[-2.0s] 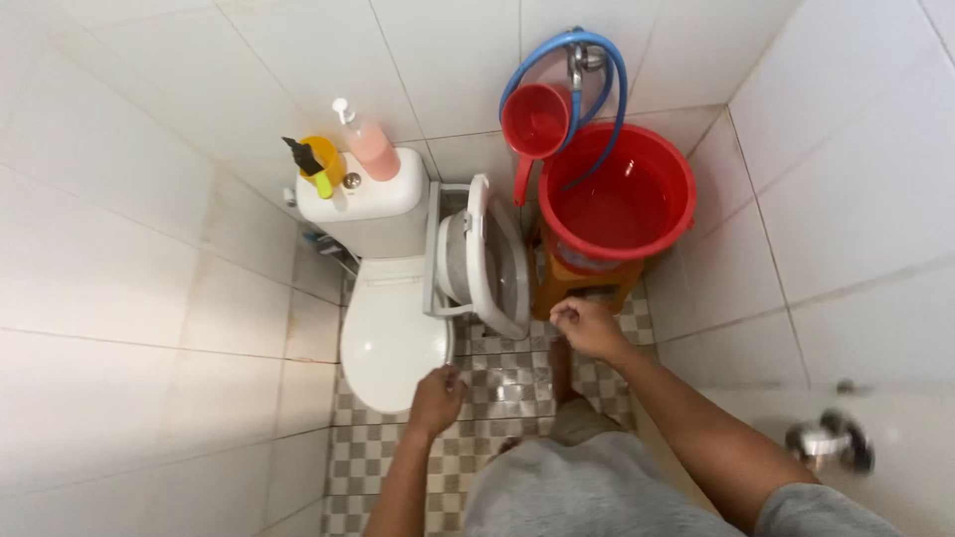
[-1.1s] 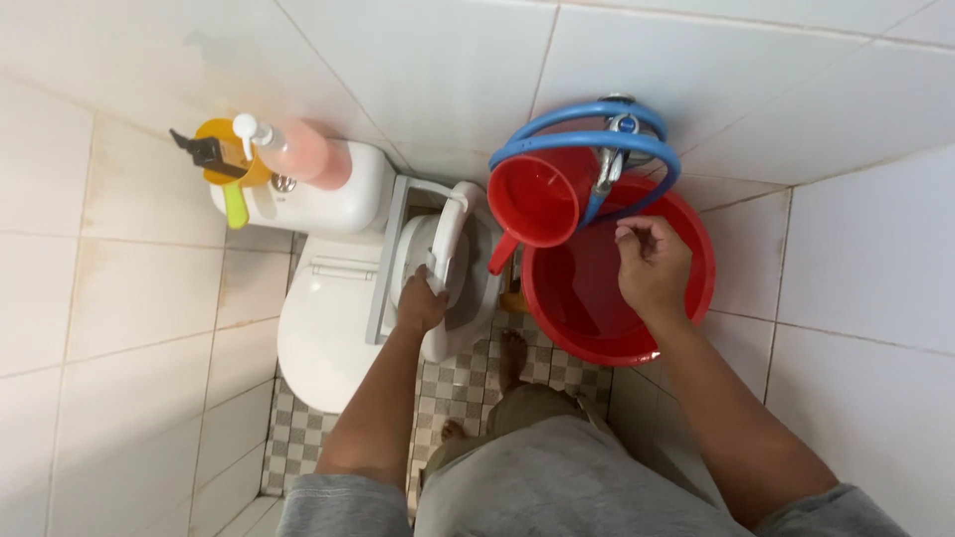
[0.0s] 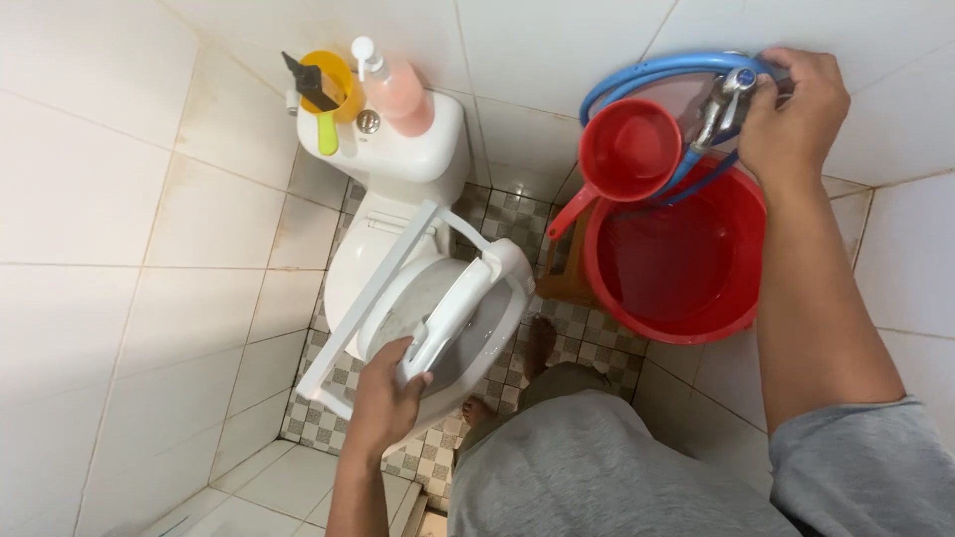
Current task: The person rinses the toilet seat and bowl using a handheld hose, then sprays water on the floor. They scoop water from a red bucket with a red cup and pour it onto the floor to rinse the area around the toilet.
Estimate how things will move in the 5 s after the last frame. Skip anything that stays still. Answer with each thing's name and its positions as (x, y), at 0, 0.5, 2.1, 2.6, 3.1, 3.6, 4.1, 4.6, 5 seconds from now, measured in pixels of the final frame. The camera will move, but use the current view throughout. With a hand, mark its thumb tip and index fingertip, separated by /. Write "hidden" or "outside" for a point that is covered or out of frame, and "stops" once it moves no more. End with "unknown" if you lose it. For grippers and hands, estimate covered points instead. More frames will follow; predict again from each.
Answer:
white and grey folding baby tub: (433, 321) (349, 393) (220, 421) (178, 405) (197, 396) (213, 391) (212, 378) (204, 357) (207, 330)
blue water hose: (686, 66) (663, 63) (706, 101) (481, 329) (499, 305) (508, 279) (485, 314) (435, 356) (442, 352)
left hand: (428, 371)/(414, 337) (304, 470)/(269, 420) (170, 453)/(115, 431) (99, 440)/(66, 414) (119, 435)/(81, 405) (131, 425)/(95, 399) (128, 402)/(85, 393) (125, 359)/(85, 342) (132, 332)/(90, 307)
right hand: (772, 81)/(762, 53) (744, 94)/(742, 62) (786, 40)/(810, 19) (473, 302)/(494, 268) (484, 287)/(486, 247) (483, 245)/(479, 217) (461, 315)/(445, 295) (400, 352)/(372, 324) (424, 362)/(398, 335)

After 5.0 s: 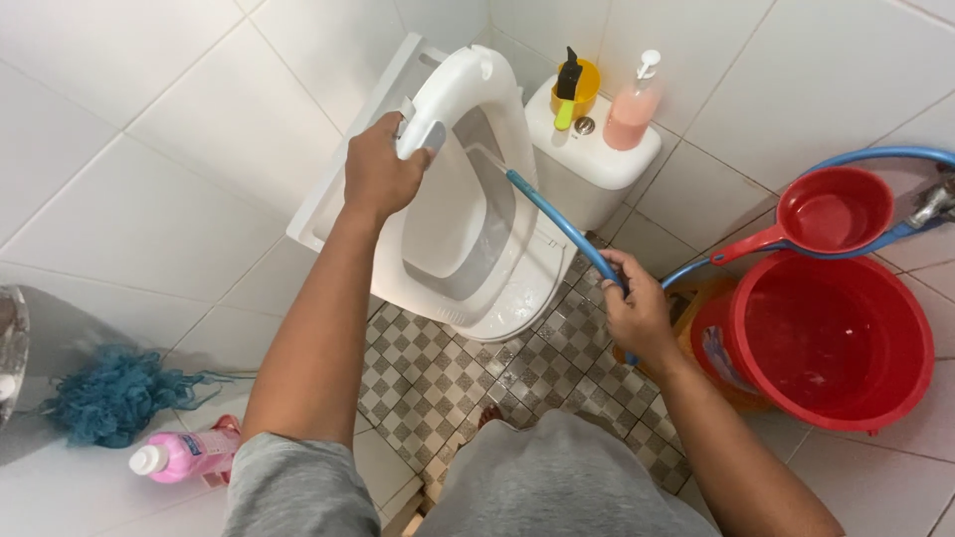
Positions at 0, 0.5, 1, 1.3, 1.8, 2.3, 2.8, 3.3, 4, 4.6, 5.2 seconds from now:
blue water hose: (624, 286) (608, 272) (611, 271) (615, 263) (628, 288) (640, 253) (637, 279) (640, 247) (626, 287) (598, 306) (598, 342)
left hand: (427, 155)/(407, 127) (428, 153)/(402, 125) (433, 161)/(405, 130) (436, 162)/(409, 132) (430, 167)/(409, 151) (432, 164)/(410, 161) (440, 165)/(417, 157) (431, 138)/(420, 144) (407, 146)/(395, 155) (392, 155)/(377, 165) (410, 154)/(405, 141)
right hand: (606, 287)/(595, 256) (587, 250)/(584, 225) (588, 260)/(583, 232) (595, 252)/(587, 221) (618, 283)/(611, 260) (629, 241)/(623, 211) (624, 273)/(622, 249) (626, 244)/(622, 206) (610, 287)/(595, 259) (580, 308)/(560, 286) (582, 340)/(568, 328)

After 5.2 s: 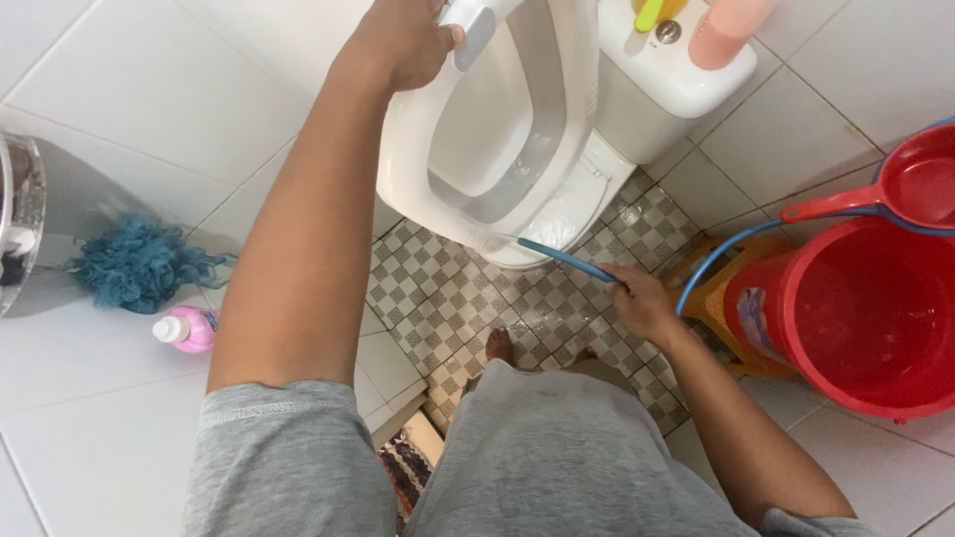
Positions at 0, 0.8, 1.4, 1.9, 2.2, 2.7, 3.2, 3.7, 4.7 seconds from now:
white and grey folding baby tub: (480, 104) (479, 106) (489, 106) (486, 115) (493, 123) (497, 122) (486, 121) (445, 125) (391, 119)
blue water hose: (627, 286) (629, 249) (613, 217) (648, 189) (661, 200) (662, 195) (604, 189) (556, 244) (612, 227)
left hand: (455, 33)/(451, 16) (447, 44)/(422, 57) (443, 67)/(428, 67) (447, 84)/(437, 88) (459, 95)/(436, 101) (465, 101)/(444, 106) (464, 100)/(446, 106) (419, 101)/(403, 109) (376, 90)/(372, 92)
right hand: (611, 282)/(598, 267) (607, 253)/(593, 228) (588, 215)/(580, 187) (635, 181)/(638, 150) (651, 194)/(655, 168) (652, 189)/(656, 156) (593, 191)/(588, 158) (533, 250)/(516, 229) (605, 221)/(612, 199)

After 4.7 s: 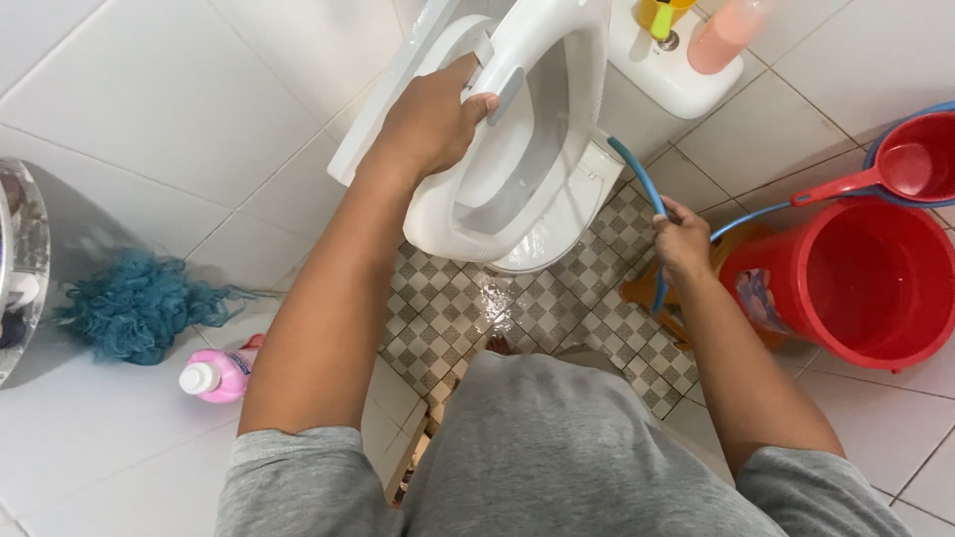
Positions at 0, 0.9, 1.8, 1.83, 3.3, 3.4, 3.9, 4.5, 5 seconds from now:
white and grey folding baby tub: (497, 127) (559, 84) (586, 60) (586, 60) (549, 67) (547, 58) (523, 17) (453, 67) (380, 146)
blue water hose: (664, 224) (688, 164) (697, 121) (693, 117) (628, 197) (636, 194) (673, 184) (683, 87) (656, 63)
left hand: (487, 97)/(474, 99) (551, 37)/(527, 1) (545, 29)/(536, 8) (544, 29)/(535, 13) (543, 37)/(519, 3) (541, 36)/(515, 6) (515, 4)/outside (418, 99)/(380, 71) (382, 207)/(332, 186)
right hand: (658, 219)/(659, 198) (680, 159)/(678, 132) (689, 116)/(680, 91) (687, 115)/(677, 89) (615, 196)/(597, 179) (619, 192)/(606, 174) (661, 178)/(657, 156) (680, 83)/(683, 56) (651, 54)/(651, 28)

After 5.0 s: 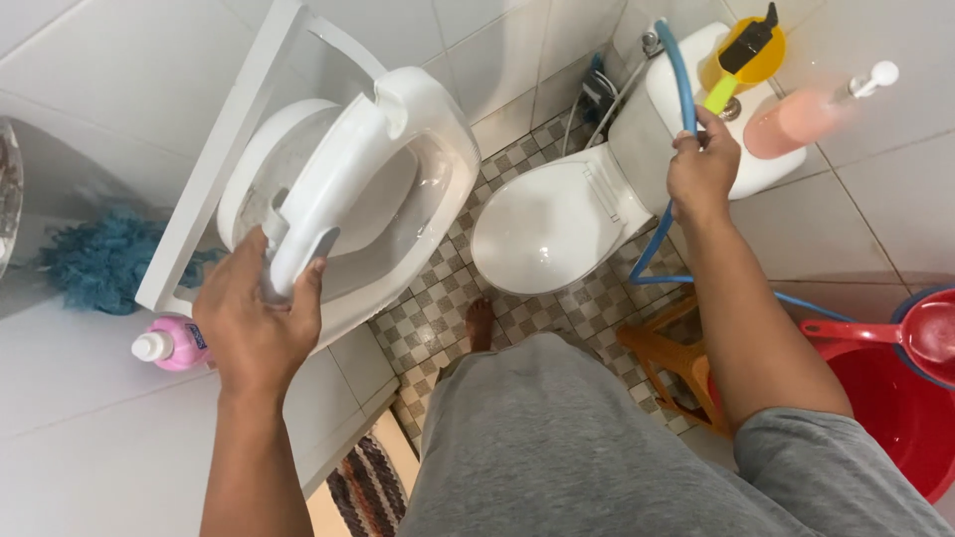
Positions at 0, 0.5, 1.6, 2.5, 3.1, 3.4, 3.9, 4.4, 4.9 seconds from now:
white and grey folding baby tub: (336, 194) (319, 242) (331, 259) (338, 219) (365, 140) (414, 116) (469, 130) (502, 115) (522, 71)
blue water hose: (691, 142) (605, 149) (621, 141) (650, 148) (685, 153) (698, 195) (713, 238) (673, 257) (677, 285)
left hand: (324, 257)/(272, 230) (309, 306)/(265, 288) (303, 312)/(268, 290) (304, 278)/(267, 255) (333, 215)/(296, 181) (377, 193)/(342, 157) (420, 197)/(387, 157) (484, 156)/(462, 112) (542, 25)/outside
right hand: (688, 131)/(697, 103) (595, 143)/(587, 113) (616, 129)/(611, 104) (645, 140)/(650, 115) (679, 146)/(692, 120) (693, 187)/(703, 164) (706, 229)/(715, 208) (661, 252)/(665, 231) (665, 277)/(666, 258)

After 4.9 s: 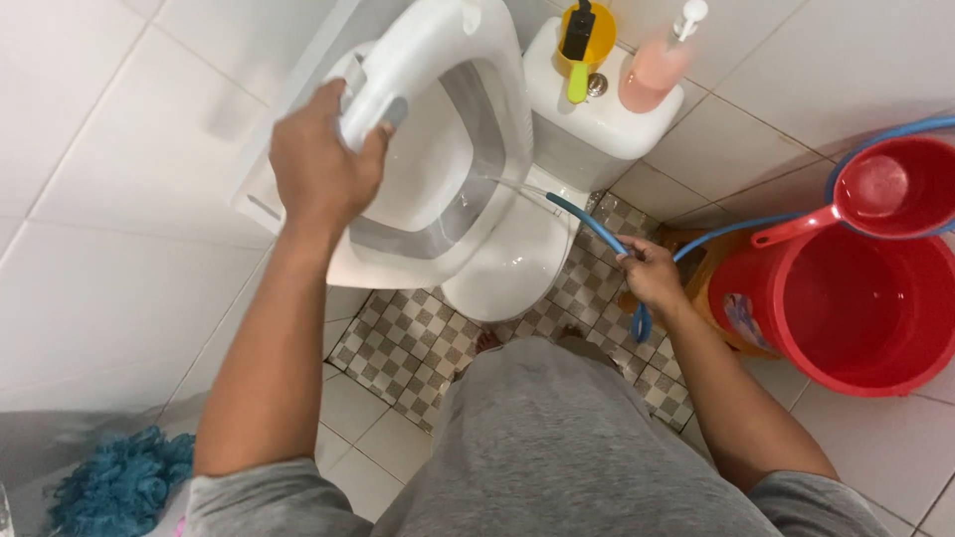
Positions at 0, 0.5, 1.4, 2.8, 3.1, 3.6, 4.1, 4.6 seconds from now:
white and grey folding baby tub: (403, 149) (389, 125) (410, 156) stops
blue water hose: (633, 260) (650, 295) (642, 265) (748, 262) (745, 267) (644, 323) (489, 342) (409, 352)
left hand: (387, 125)/(342, 82) (331, 65)/(305, 54) (285, 158)/(248, 123) (508, 394)/(495, 389) (463, 468)/(469, 455) (486, 429)/(480, 423) (433, 529)/(436, 520) outside/(431, 535)
right hand: (619, 257)/(612, 240) (643, 289)/(636, 275) (633, 257)/(634, 236) (751, 252)/(755, 233) (746, 259)/(745, 239) (631, 326)/(627, 300) (479, 346)/(458, 326) (401, 355)/(374, 346)

